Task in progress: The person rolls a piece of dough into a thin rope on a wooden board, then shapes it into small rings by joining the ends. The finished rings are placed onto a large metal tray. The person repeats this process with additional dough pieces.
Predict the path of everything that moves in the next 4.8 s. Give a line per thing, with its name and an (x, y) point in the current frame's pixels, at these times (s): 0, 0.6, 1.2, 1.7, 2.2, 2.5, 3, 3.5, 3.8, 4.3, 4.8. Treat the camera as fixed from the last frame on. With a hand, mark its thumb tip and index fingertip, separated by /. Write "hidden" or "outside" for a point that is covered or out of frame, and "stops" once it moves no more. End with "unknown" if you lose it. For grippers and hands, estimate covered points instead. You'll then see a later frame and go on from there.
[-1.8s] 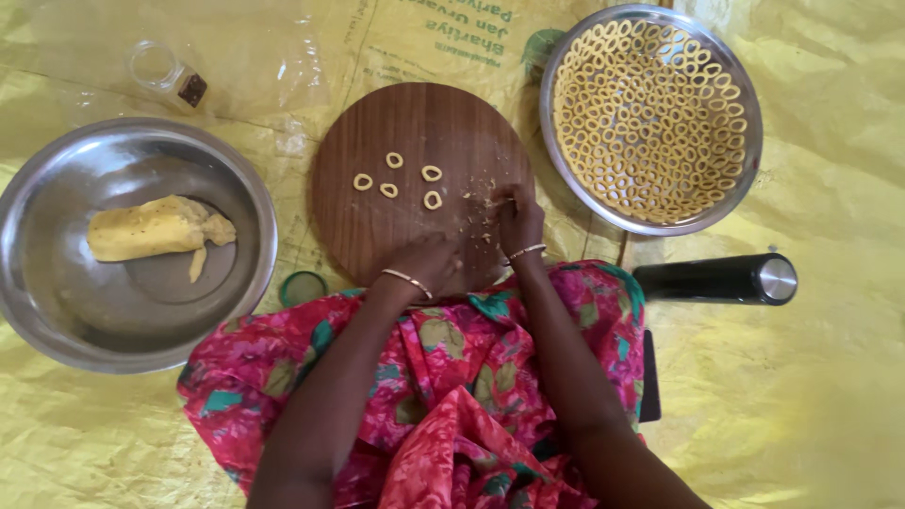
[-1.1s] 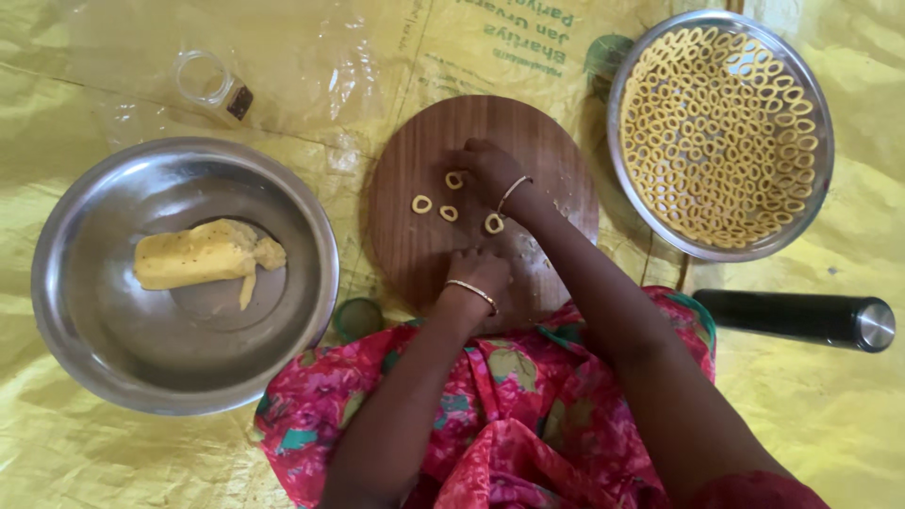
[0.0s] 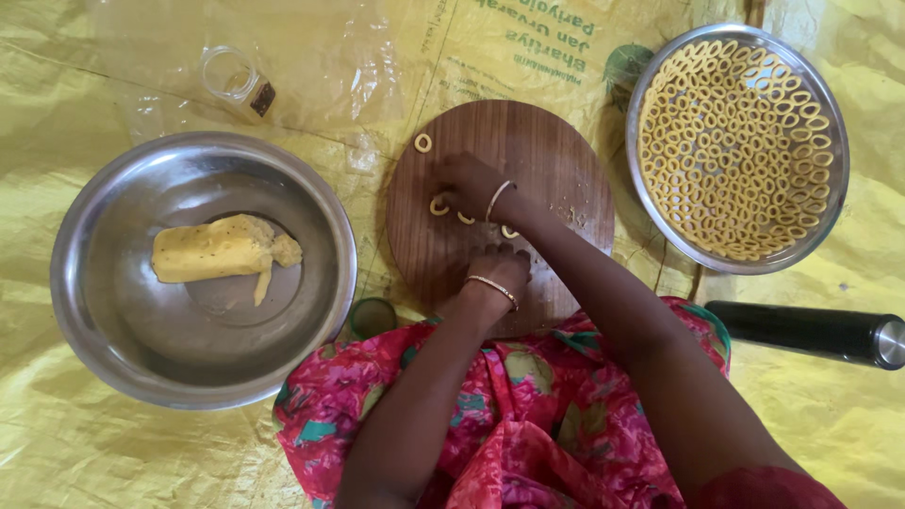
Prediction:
small dough ring: (438, 206) (441, 131) stops
small dough ring: (465, 216) (465, 216) (465, 216) (468, 165) (456, 119) stops
small dough ring: (510, 195) (510, 195) (510, 195) (510, 195) (510, 195) (510, 195) (500, 169) (478, 117) stops
left hand: (526, 278)/(520, 264) (526, 277)/(521, 266) (488, 259)/(487, 257) (475, 240)/(463, 237) (479, 245)/(467, 237) stops
right hand: (439, 195)/(438, 185) (445, 127)/(450, 118) (467, 175)/(469, 169) (475, 159)/(479, 154) (462, 114)/(466, 112) (481, 122)/(485, 117) (502, 163)/(508, 160) (487, 107)/(481, 106) (507, 116)/(508, 105) (511, 202)/(509, 192) (513, 209)/(513, 198)

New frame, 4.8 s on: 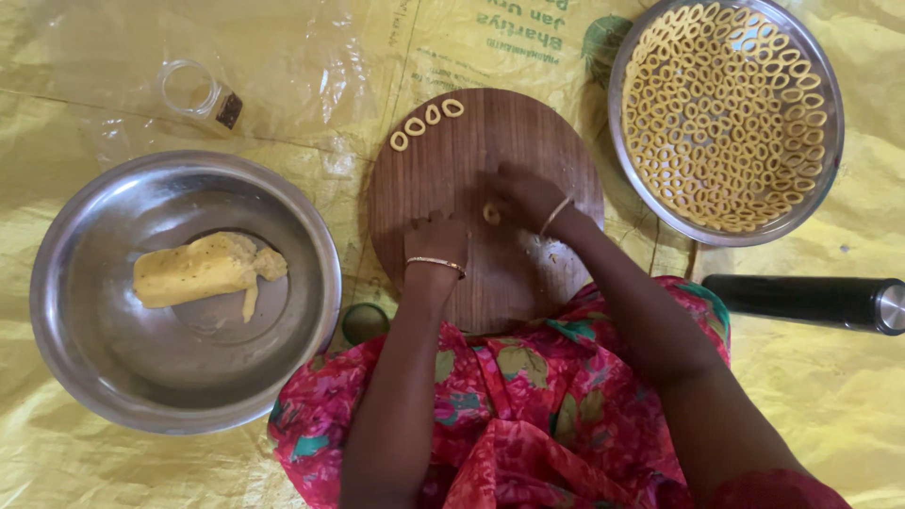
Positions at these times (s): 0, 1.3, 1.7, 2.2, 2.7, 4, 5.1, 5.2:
small dough ring: (491, 212) (472, 103) stops
left hand: (460, 239)/(456, 229) (451, 219)/(450, 210) (489, 208)/(487, 205) (499, 212)/(487, 219) (450, 193)/(461, 210) (530, 228)/(522, 223) (593, 259)/(571, 215) (601, 270)/(576, 222)
right hand: (499, 201)/(497, 190) (540, 201)/(543, 204) (521, 200)/(511, 197) (503, 215)/(506, 218) (526, 193)/(494, 188) (592, 174)/(526, 157) (599, 172)/(544, 151) (606, 171)/(550, 149)

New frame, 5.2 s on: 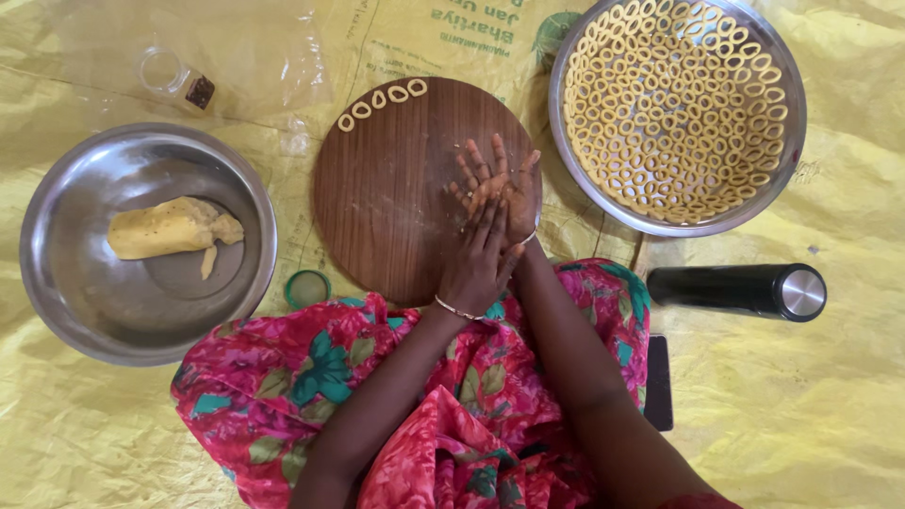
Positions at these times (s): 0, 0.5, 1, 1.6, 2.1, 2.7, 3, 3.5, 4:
left hand: (520, 249)/(500, 203) (507, 238)/(478, 192) (475, 211)/(460, 223) (449, 228)/(447, 213) (443, 234)/(445, 220) (436, 242)/(444, 227) (399, 244)/(406, 229) (415, 213)/(420, 196) (431, 217)/(429, 211)
right hand: (539, 156)/(492, 135) (543, 156)/(491, 132) (472, 179)/(470, 174) (455, 199)/(467, 205) (456, 205)/(467, 211) (460, 238)/(463, 230) (459, 225)/(464, 220) (475, 204)/(477, 199) (473, 199)/(479, 189)

